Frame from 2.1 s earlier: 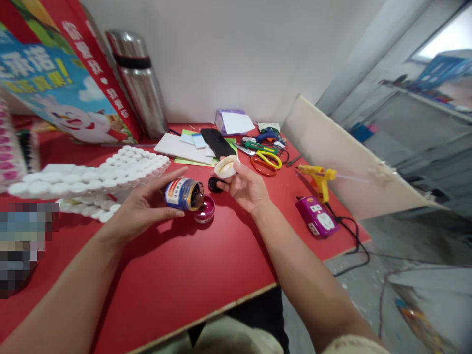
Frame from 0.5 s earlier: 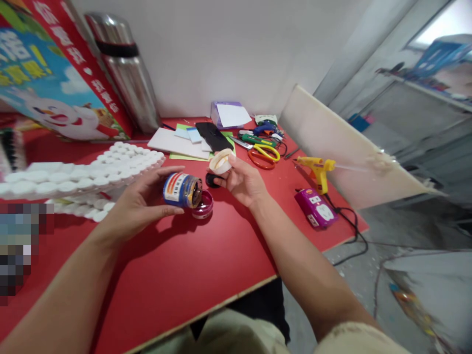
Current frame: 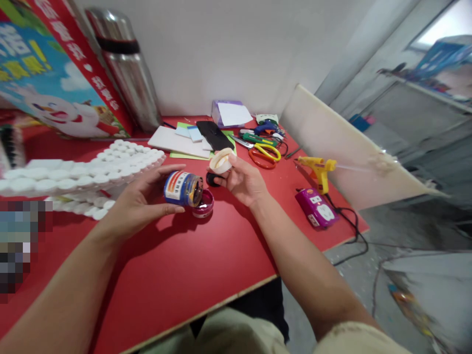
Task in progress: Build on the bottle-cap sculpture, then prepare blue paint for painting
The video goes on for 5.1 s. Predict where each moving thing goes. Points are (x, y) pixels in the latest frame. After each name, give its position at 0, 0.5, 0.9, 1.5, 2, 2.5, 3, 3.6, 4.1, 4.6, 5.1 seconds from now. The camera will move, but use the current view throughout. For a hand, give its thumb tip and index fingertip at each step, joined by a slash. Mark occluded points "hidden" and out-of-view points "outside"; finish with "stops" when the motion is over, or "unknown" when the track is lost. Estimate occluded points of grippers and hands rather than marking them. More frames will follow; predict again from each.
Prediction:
blue paint jar: (184, 189) (184, 189) (185, 188) (184, 189) (179, 187) (181, 190) (162, 177) (142, 192) (140, 197) (161, 180) (164, 174)
white jar lid: (222, 161) (222, 161) (221, 162) (222, 162) (222, 160) (221, 161) (221, 160) (221, 159) (226, 156) (244, 153) (243, 161)
left hand: (187, 209)/(185, 168) (186, 207)/(187, 167) (185, 207)/(186, 167) (185, 208)/(185, 167) (185, 206)/(174, 173) (191, 208)/(174, 172) (138, 173)/(163, 164) (131, 157)/(169, 189) (129, 159)/(164, 192) (135, 172)/(158, 166) (179, 189)/(165, 163)
right hand: (228, 154)/(220, 155) (228, 154)/(220, 155) (228, 154)/(219, 155) (228, 154)/(220, 155) (230, 153)/(220, 154) (228, 154)/(219, 155) (228, 153)/(220, 154) (226, 155)/(221, 148) (227, 157)/(231, 146) (234, 156)/(252, 142) (232, 168)/(241, 150)

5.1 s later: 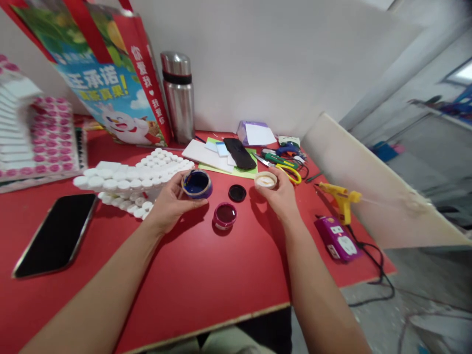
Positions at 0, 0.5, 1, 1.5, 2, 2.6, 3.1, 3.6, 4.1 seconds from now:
blue paint jar: (197, 186) (201, 189) (203, 190) (206, 191) (207, 192) (206, 190) stops
white jar lid: (265, 181) (259, 190) (259, 189) hidden hidden hidden hidden (259, 191) (259, 191)
left hand: (208, 201)/(198, 175) (211, 200)/(198, 178) (209, 201)/(201, 180) (210, 198)/(205, 181) (212, 198)/(208, 183) (211, 195)/(206, 174) (214, 198)/(204, 176) (210, 198)/(204, 177) (211, 199)/(204, 180)
right hand: (255, 186)/(264, 171) (253, 195)/(256, 177) (252, 189)/(251, 175) (236, 200)/(237, 180) (238, 200)/(237, 183) (239, 201)/(237, 185) (236, 203)/(234, 186) (275, 171)/(270, 172) (217, 132)/(217, 138)

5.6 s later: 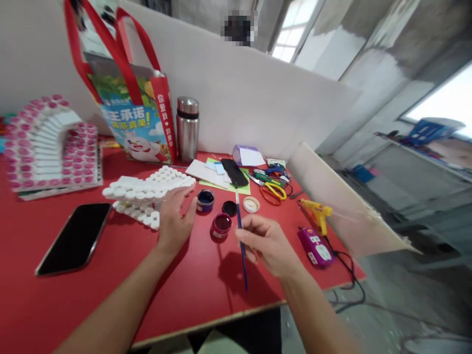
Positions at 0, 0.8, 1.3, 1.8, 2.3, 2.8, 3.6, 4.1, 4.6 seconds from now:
thin blue paintbrush: (242, 242) (224, 265) (218, 280) (171, 242) (168, 247) (169, 247) (168, 247) (170, 246) (171, 252)
green utility knife: (263, 177) (263, 177) (263, 177) (263, 177) (258, 174) (268, 173) (246, 228) (251, 232) (242, 238)
left hand: (200, 198)/(199, 187) (217, 219)/(220, 214) (218, 223)/(223, 221) (195, 203)/(199, 203) (193, 208)/(200, 211) (193, 211)/(199, 210) (191, 210)/(196, 209) (194, 210)/(198, 212) (198, 214)/(200, 219)
right hand: (234, 230)/(240, 234) (212, 266)/(227, 270) (207, 279)/(220, 283) (259, 196)/(251, 194) (258, 179)/(260, 174) (263, 169)/(258, 173) (250, 240)/(243, 208) (254, 245)/(245, 218) (227, 247)/(233, 250)

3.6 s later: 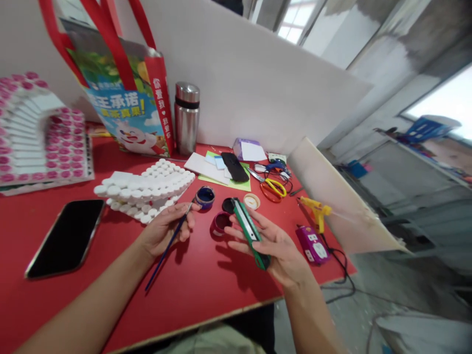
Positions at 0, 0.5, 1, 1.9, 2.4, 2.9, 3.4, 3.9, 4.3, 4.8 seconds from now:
magenta paint jar: (221, 224) (221, 224) (221, 224) (221, 224) (221, 224) (221, 224) (226, 218) (227, 200) stops
thin blue paintbrush: (168, 249) (170, 249) (171, 253) (169, 248) (171, 249) (171, 251) (171, 250) (172, 249) (178, 250) (192, 249)
green utility knife: (250, 233) (256, 237) (245, 240) (206, 240) (252, 238) (267, 223) (270, 230) (270, 230) (269, 221) (285, 227)
left hand: (192, 210)/(197, 208) (195, 211)/(199, 212) (199, 213)/(200, 218) (196, 211)/(194, 215) (197, 212)/(198, 219) (203, 215)/(202, 220) (206, 216)/(205, 216) (205, 215)/(203, 223) (207, 217)/(206, 227) (220, 218)/(221, 225)
right hand: (254, 245)/(247, 209) (258, 251)/(248, 220) (229, 249)/(234, 251) (201, 251)/(198, 240) (248, 242)/(244, 231) (260, 232)/(266, 221) (219, 225)/(230, 214) (220, 207)/(231, 197) (260, 221)/(273, 218) (280, 234)/(279, 236)

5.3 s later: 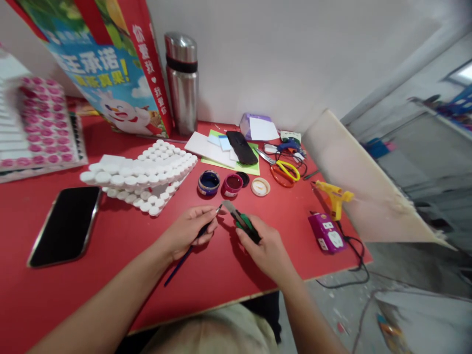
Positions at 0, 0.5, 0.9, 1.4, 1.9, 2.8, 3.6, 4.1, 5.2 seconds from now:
green utility knife: (246, 226) (239, 227) (238, 222) stops
left hand: (222, 209)/(223, 217) (224, 212)/(217, 223) (223, 211)/(216, 222) (223, 214)/(217, 224) (222, 214)/(219, 224) (223, 212)/(220, 222) (221, 213)/(219, 224) (223, 213)/(222, 217) (222, 212)/(220, 219)
right hand: (240, 229)/(236, 220) (239, 230)/(236, 210) (239, 227)/(236, 209) (238, 229)/(235, 210) (238, 230)/(236, 211) stops

